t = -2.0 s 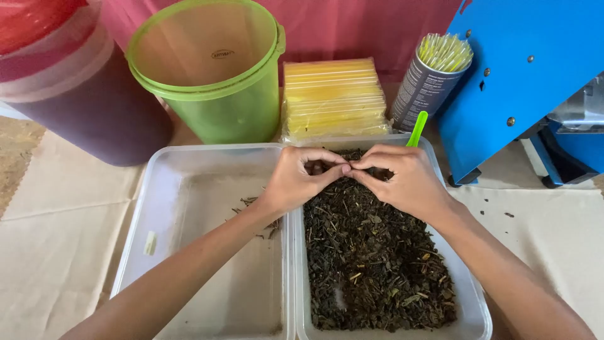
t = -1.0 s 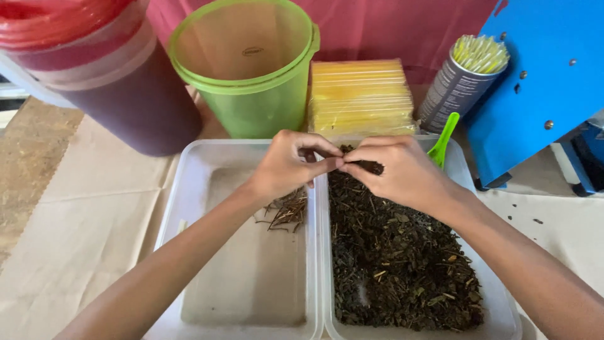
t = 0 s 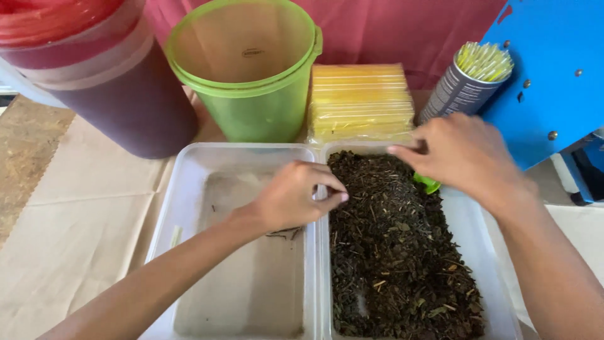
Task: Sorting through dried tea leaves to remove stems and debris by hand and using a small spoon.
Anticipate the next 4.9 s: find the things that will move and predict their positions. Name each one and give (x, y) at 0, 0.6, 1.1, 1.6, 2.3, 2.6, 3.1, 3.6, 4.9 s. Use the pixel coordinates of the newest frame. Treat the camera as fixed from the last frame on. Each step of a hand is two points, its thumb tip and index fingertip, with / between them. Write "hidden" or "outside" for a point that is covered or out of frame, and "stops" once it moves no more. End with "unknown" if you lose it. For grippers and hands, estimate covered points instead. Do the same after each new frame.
small green plastic spoon: (429, 179) (432, 159) (424, 157) (432, 180) (418, 178) (440, 155) (434, 158) (424, 157) (391, 154)
left hand: (345, 197)/(348, 196) (399, 178)/(383, 186) (381, 170)/(352, 191) (376, 160)/(349, 184) (372, 161)/(357, 184) (376, 166)/(347, 185) (377, 166)/(349, 187) stops
right hand: (390, 154)/(432, 172) (420, 156)/(450, 178) (418, 151)/(433, 144) (414, 160)/(420, 166) (414, 151)/(423, 181) (442, 129)/(464, 152) (433, 136)/(454, 156) (428, 140)/(430, 169) (394, 162)/(385, 136)

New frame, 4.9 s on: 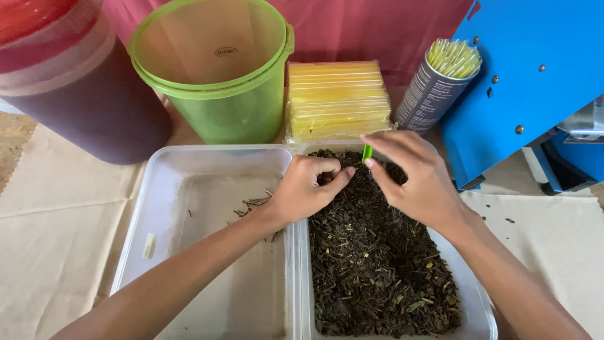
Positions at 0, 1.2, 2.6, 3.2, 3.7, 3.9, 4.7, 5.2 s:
small green plastic spoon: (366, 157) (372, 156) (380, 156) (395, 168) (427, 239) (429, 255) (403, 219) (380, 174)
small bunch of tea stems: hidden (359, 172) (346, 156) (353, 163) (353, 164) (353, 164) (349, 162) (346, 158)
left hand: (351, 170)/(329, 194) (357, 173)/(359, 174) (343, 158)/(344, 164) (348, 164)/(348, 166) (348, 165)/(348, 166) (347, 166)/(348, 167) (345, 161)/(342, 168) (343, 158)/(340, 169)
right hand: (369, 164)/(358, 139) (367, 174)/(362, 170) (382, 154)/(370, 144) (405, 174)/(396, 181) (407, 222)/(410, 222) (417, 234)/(414, 233) (399, 194)/(395, 195) (392, 181)/(403, 180)

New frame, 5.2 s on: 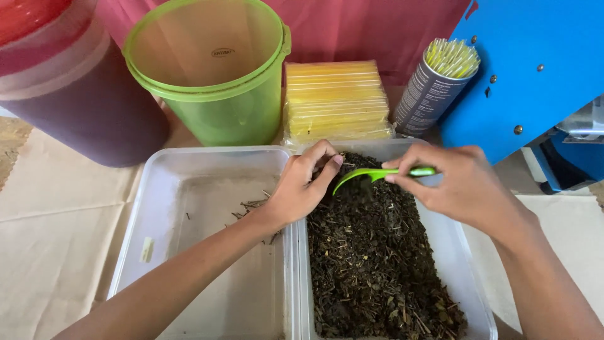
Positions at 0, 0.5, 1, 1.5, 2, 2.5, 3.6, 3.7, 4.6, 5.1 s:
small green plastic spoon: (377, 174) (412, 176) (430, 252) (412, 255) (412, 263) (382, 266) (370, 237) (368, 229) (407, 184) (392, 192)
right hand: (390, 181)/(400, 181) (440, 186)/(428, 162) (444, 254)/(437, 245) (420, 253)/(444, 235) (419, 278)/(447, 264) (375, 280)/(408, 268) (372, 242)/(398, 242) (368, 234)/(405, 239) (423, 182)/(423, 186) (407, 207)/(391, 205)

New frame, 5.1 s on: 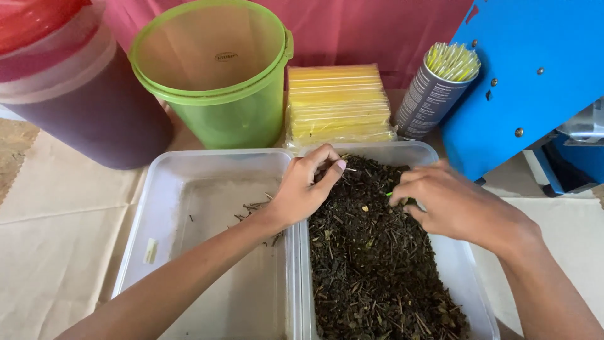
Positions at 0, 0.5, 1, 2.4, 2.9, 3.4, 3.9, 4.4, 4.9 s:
small green plastic spoon: (393, 195) (408, 179) stops
right hand: (408, 210)/(392, 208) (435, 212)/(431, 206) (410, 204)/(405, 202) (350, 264)/(329, 256) (345, 214)/(336, 194) (355, 255)/(347, 254) (353, 194)/(346, 188) (363, 187)/(350, 184) (361, 192)/(354, 187)

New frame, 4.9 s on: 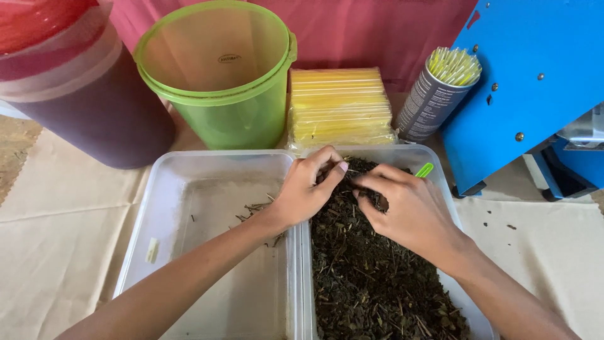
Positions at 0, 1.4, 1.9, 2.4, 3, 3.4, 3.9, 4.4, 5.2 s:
small bunch of tea stems: (349, 170) (349, 170) (353, 171) (351, 169) (348, 168) (349, 169) (350, 170) (359, 178) (359, 179)
left hand: (343, 164)/(343, 173) (345, 165)/(344, 176) (347, 166)/(343, 176) (346, 167)/(344, 174) (345, 166)/(344, 172) (345, 167)/(344, 172) (346, 169)/(344, 174) (354, 179)/(360, 181) (356, 179)/(361, 173)
right hand: (363, 194)/(357, 189) (364, 190)/(366, 189) (358, 209)/(356, 201) (374, 190)/(349, 175) (366, 192)/(347, 182) (349, 200)/(347, 192) (359, 187)/(358, 183) (367, 180)/(364, 177) (365, 183)/(360, 180)

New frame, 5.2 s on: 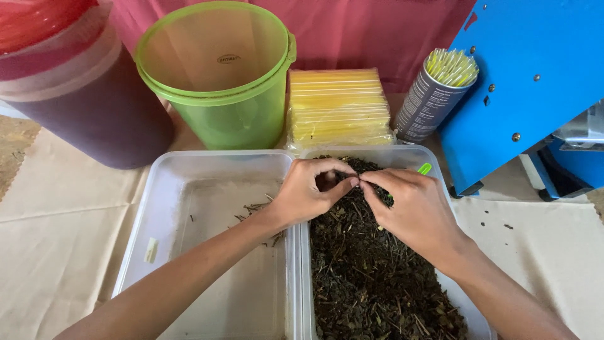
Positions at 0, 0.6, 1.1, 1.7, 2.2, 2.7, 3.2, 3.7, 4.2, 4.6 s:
small green plastic spoon: (422, 172) (422, 172) (422, 172) (422, 172) (422, 172) (422, 172) (422, 172) (422, 172) (394, 194) (406, 199)
small bunch of tea stems: (359, 178) (357, 180) (356, 181) (350, 164) (350, 164) (352, 166) (350, 162) (353, 168) (356, 179) (357, 179)
left hand: (356, 179)/(360, 173) (353, 177)/(358, 174) (354, 181)/(360, 180) (342, 167)/(351, 166) (344, 164)/(351, 166) (347, 163)/(353, 167) (346, 161)/(353, 163) (348, 166)/(355, 169) (351, 183)/(355, 187) (353, 181)/(357, 183)
right hand: (364, 182)/(359, 179) (363, 186)/(358, 184) (361, 187)/(361, 187) (376, 173)/(370, 158) (361, 192)/(357, 191) (361, 187)/(350, 179) (360, 192)/(350, 185) (378, 188)/(353, 184) (409, 199)/(406, 196) (439, 194)/(414, 193)

